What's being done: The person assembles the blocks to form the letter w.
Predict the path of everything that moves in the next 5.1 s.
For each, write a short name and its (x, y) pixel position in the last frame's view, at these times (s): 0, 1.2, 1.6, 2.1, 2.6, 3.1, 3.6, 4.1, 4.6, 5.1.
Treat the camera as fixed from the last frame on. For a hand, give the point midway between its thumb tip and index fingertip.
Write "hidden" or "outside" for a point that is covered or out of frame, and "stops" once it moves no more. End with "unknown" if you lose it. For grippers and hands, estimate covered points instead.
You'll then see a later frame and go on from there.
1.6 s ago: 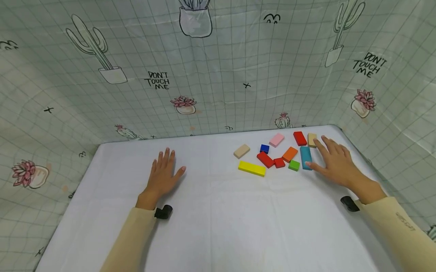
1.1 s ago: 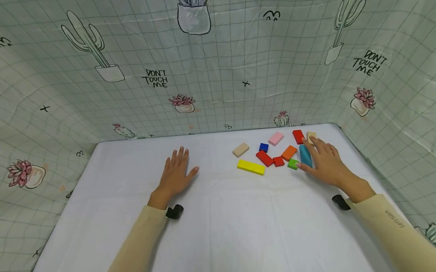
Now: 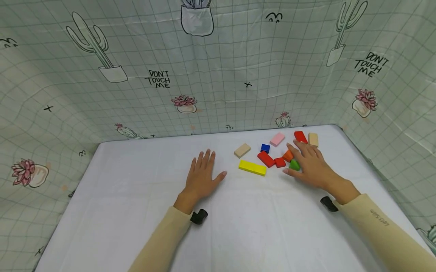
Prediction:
long yellow block: (253, 168) (253, 168) (253, 168) (253, 168) (253, 168) (252, 168) (250, 171) (235, 175) (222, 178) (211, 181)
left hand: (221, 161) (247, 166) (253, 167) (257, 168) (257, 167) (255, 168) (252, 172) (238, 175) (225, 178) (215, 182)
right hand: (287, 158) (275, 158) unknown

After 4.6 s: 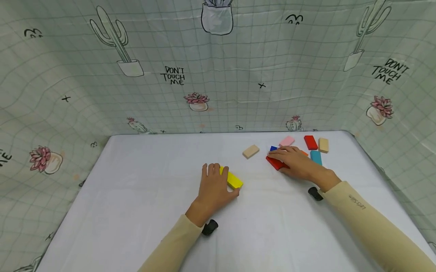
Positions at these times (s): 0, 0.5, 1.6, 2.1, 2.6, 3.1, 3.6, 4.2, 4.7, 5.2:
long yellow block: (231, 178) (220, 180) (212, 185) stops
red rectangular block: (275, 162) (274, 163) (273, 163) (266, 163) (255, 164) (240, 164) (229, 163) (218, 162) (210, 163) (209, 163)
left hand: (234, 178) (223, 181) (217, 186) stops
right hand: (274, 162) (274, 163) (273, 164) (266, 164) (255, 164) (240, 165) (228, 164) (217, 162) (210, 163) (210, 160)

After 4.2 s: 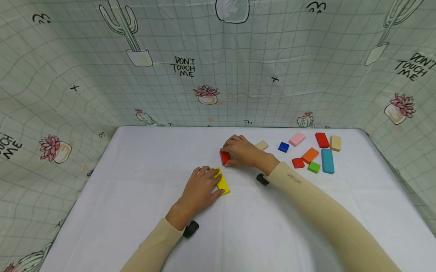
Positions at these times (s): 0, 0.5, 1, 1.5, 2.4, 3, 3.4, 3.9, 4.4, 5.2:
red rectangular block: (225, 157) (218, 158) (217, 158) (214, 160) stops
left hand: (224, 183) (224, 184) (224, 184) (224, 184) (224, 184) (221, 175) stops
right hand: (225, 158) (218, 158) (218, 155) (214, 157) (214, 158) (234, 153) (247, 152) (256, 151) (258, 148) (259, 145)

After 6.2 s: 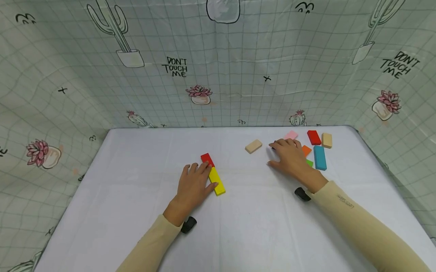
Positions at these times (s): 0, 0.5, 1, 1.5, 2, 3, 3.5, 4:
small blue square block: (278, 145) (278, 145) (277, 146) (275, 148) (256, 168) (233, 192) stops
right hand: (270, 154) (280, 154) (279, 148) (276, 148) (258, 168) (234, 192) stops

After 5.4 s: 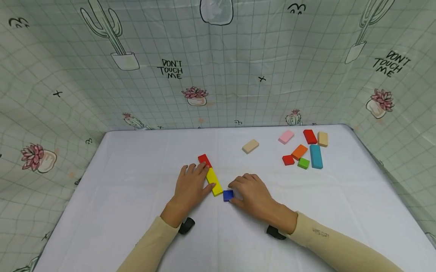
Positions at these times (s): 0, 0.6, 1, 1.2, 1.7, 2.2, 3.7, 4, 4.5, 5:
plain wooden block: (250, 146) (250, 146) (250, 146) (250, 146) (250, 146) (250, 146) (241, 178) (240, 182) stops
right hand: (232, 193) (246, 173) (250, 167) (252, 160) (252, 146) (251, 146) (243, 178) (241, 181) stops

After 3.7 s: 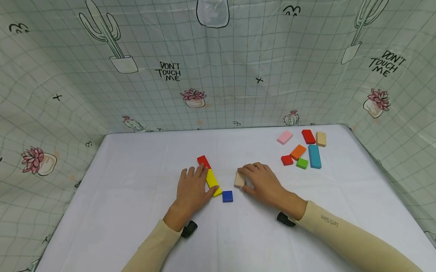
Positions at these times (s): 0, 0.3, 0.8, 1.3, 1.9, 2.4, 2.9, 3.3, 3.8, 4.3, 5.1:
pink block: (285, 137) (285, 137) (285, 137) (285, 137) (285, 137) (285, 137) (285, 137) (285, 137) (284, 137) (285, 137) (264, 152)
right hand: (241, 178) (240, 182) (239, 184) (239, 184) (239, 184) (250, 178) (270, 157) (281, 144) (285, 139) (286, 138) (266, 152)

